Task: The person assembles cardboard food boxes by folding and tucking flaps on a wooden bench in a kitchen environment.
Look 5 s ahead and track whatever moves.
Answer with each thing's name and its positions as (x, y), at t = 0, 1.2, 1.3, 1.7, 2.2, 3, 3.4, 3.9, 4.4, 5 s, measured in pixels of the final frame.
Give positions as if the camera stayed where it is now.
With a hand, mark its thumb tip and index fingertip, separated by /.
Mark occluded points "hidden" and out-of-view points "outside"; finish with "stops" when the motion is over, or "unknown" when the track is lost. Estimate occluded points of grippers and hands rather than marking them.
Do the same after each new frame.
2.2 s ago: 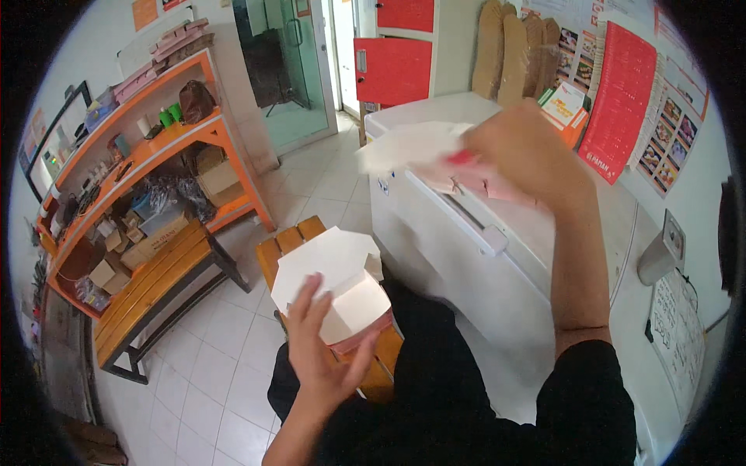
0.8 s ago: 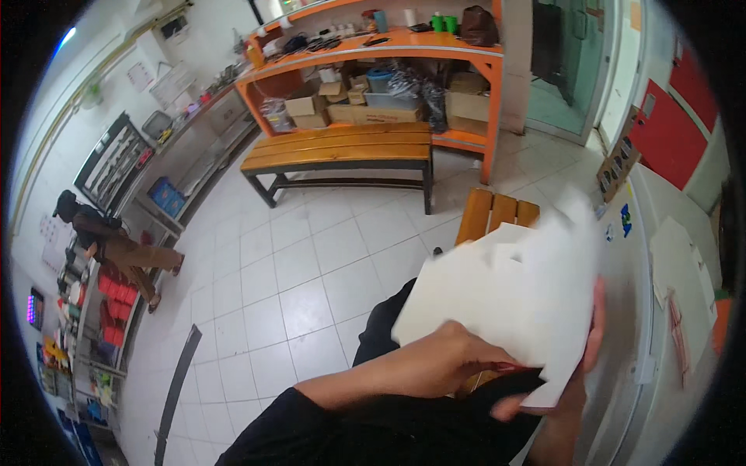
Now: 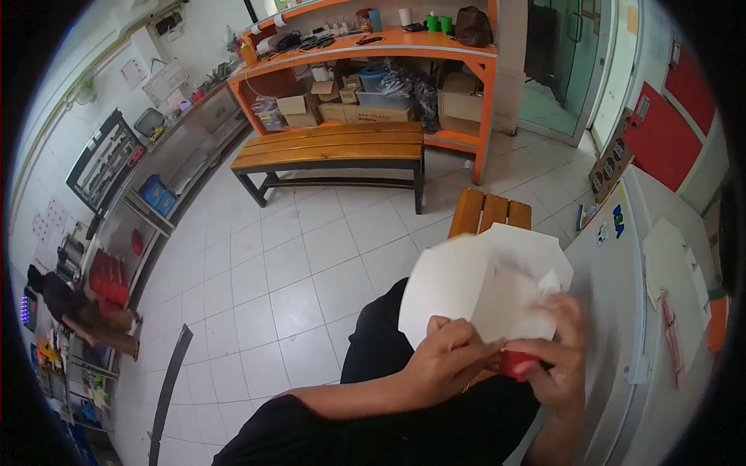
red and white cardboard food box: (490, 303) (454, 311) (451, 296) (465, 344) (467, 307) (532, 370) (503, 342) (502, 327) (550, 338) (520, 287)
left hand: (487, 368)/(504, 349) (464, 346)/(462, 316) (446, 329)/(444, 302) (443, 347)/(456, 329) (457, 357)/(463, 327) (489, 387)/(508, 350) (467, 351)/(475, 308) (459, 361)/(473, 330) (505, 389)/(521, 322) (470, 311)/(475, 287)
right hand: (529, 349)/(537, 321) (462, 348)/(478, 309) (471, 355)/(487, 311) (474, 367)/(469, 336) (468, 363)/(476, 339) (548, 334)/(555, 318) (560, 339)/(546, 314) (560, 324)/(546, 308) (567, 318)/(576, 306) (545, 308)/(560, 296)

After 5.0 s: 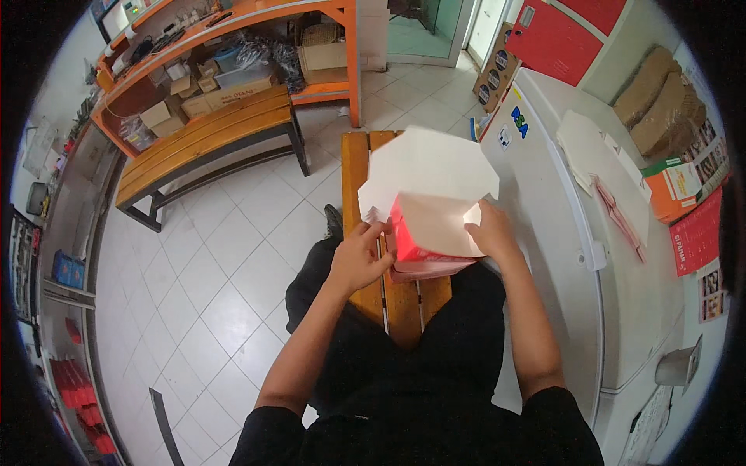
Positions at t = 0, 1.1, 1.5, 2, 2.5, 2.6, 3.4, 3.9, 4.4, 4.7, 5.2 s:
red and white cardboard food box: (434, 212) (409, 205) (410, 189) (417, 195) stops
red and white cardboard food box: (606, 177) (606, 177) (606, 177) (607, 172) (599, 167) (605, 169) (528, 195) (405, 222) (421, 248) (400, 232) (401, 253)
left hand: (392, 255)/(387, 229) (377, 240)/(374, 221) (365, 222)/(362, 195) (367, 218)/(369, 192) (366, 218)/(363, 202) (373, 218)/(366, 199) (499, 287)/(510, 226) (394, 246)/(400, 222) (384, 243)/(399, 223) (380, 244)/(397, 221) (436, 292)/(433, 272)
right hand: (468, 224)/(479, 208) (447, 198)/(450, 205) (458, 180)/(459, 188) (622, 224)/(620, 206) (624, 224)/(619, 205) (624, 224)/(620, 208) (560, 262)/(555, 254) (435, 340)/(461, 311) (490, 374)/(487, 323) (437, 341)/(463, 307) (442, 310)/(459, 295)

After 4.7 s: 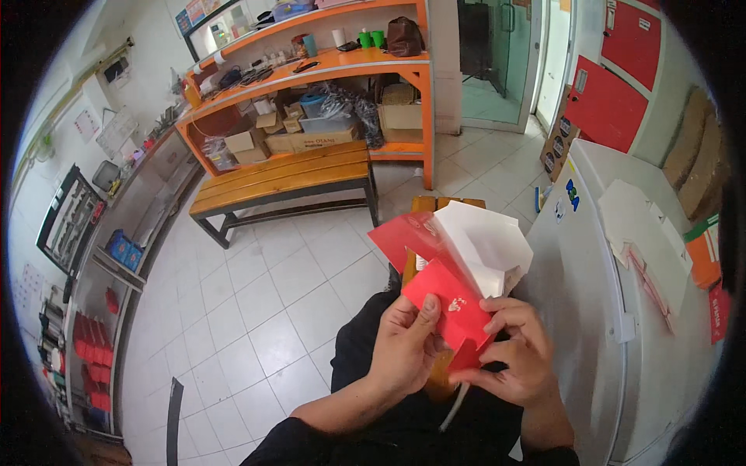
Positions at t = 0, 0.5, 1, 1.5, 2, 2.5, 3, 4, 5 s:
red and white cardboard food box: (443, 291) (444, 309) (446, 314) (449, 307) (424, 335) (382, 338) (381, 327) (409, 342) (498, 251)
left hand: (426, 299)/(444, 282) (465, 345)/(466, 328) (454, 354)/(457, 344) (452, 376)/(457, 361) (377, 344)/(403, 319) (396, 346)/(402, 326) (398, 350)/(400, 328) (400, 391)/(403, 362) (432, 290)/(436, 267)
right hand: (457, 386)/(484, 360) (467, 361)/(483, 349) (482, 357)/(483, 330) (500, 342)/(500, 304) (452, 417)/(427, 375) (411, 364)/(401, 324) (400, 358)/(400, 319) (409, 409)/(419, 396) (498, 276)/(517, 264)

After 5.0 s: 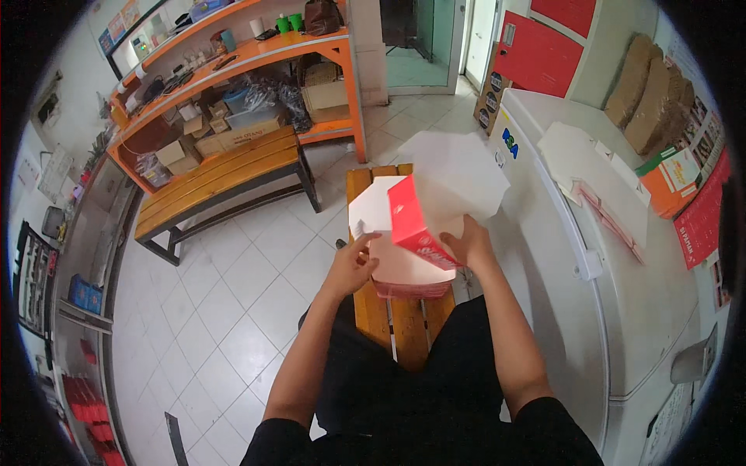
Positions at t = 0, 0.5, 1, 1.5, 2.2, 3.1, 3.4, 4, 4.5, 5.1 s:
red and white cardboard food box: (441, 210) (416, 237) (409, 245) (408, 229) (406, 224) (411, 216) stops
red and white cardboard food box: (597, 184) (597, 184) (597, 184) (597, 184) (597, 184) (544, 171) (479, 241) (377, 293) (392, 302) (392, 268)
left hand: (379, 261)/(378, 237) (377, 272)/(372, 249) (377, 277)/(378, 261) (379, 259)/(372, 241) (375, 258)/(371, 243) (451, 301)/(436, 266) (452, 301)/(455, 272) (411, 310)/(409, 286) (415, 331)/(416, 307) (425, 338)/(434, 319)
right hand: (445, 235)/(462, 219) (459, 238)/(458, 229) (450, 236)/(456, 232) (439, 225)/(448, 226) (493, 208)/(498, 179) (592, 245)/(587, 230) (463, 362)/(478, 352) (417, 334)/(438, 316) (452, 327)/(455, 285) (481, 272)/(479, 222)

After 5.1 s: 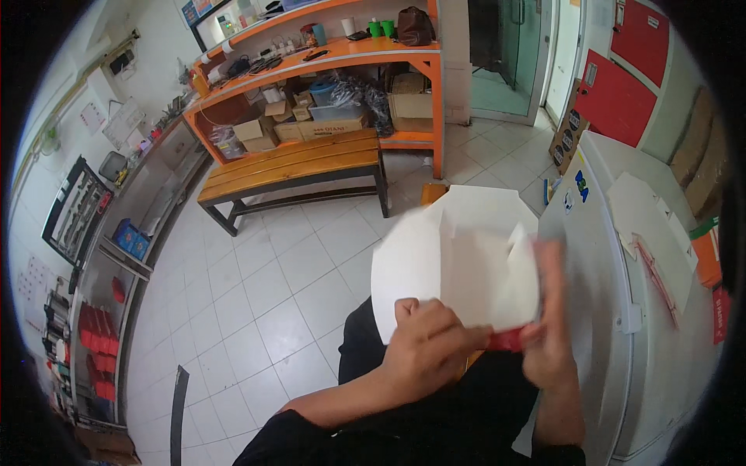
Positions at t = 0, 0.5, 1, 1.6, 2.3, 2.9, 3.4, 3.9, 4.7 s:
red and white cardboard food box: (466, 280) (467, 319) (405, 324) (470, 322) (475, 291) (531, 293) (504, 228) (487, 246) (479, 253)
left hand: (475, 352)/(489, 335) (409, 330)/(439, 294) (436, 329)/(448, 312) (452, 343)/(466, 328) (474, 345)/(485, 308) (492, 345)/(501, 324) (445, 267)/(447, 245) (443, 274)/(448, 243) (445, 275)/(448, 248)
right hand: (541, 299)/(547, 255) (486, 414)/(486, 365) (450, 346)/(449, 308) (493, 349)/(486, 314) (481, 368)/(494, 341) (532, 271)/(547, 257) (513, 251)/(526, 241) (526, 252)/(525, 248) (507, 250)/(520, 251)

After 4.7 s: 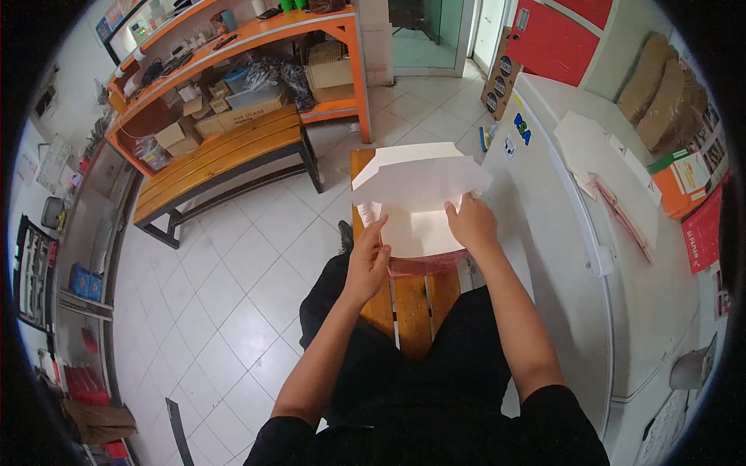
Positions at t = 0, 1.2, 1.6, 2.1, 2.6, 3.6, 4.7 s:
red and white cardboard food box: (420, 216) (427, 203) (415, 195) stops
red and white cardboard food box: (606, 177) (621, 176) (621, 172) (619, 171) (649, 203) (364, 305) (380, 270)
left hand: (387, 246)/(384, 217) (389, 231)/(377, 209) (412, 258)/(410, 232) (430, 280)/(423, 250) (510, 295)/(512, 251) (414, 298)/(416, 263) (419, 366)/(427, 357)
right hand: (450, 206)/(465, 205) (628, 228)/(627, 211) (634, 199)/(635, 198) (620, 207)/(618, 202) (599, 239)/(601, 229) (418, 313)/(439, 280) (514, 213)/(510, 181)

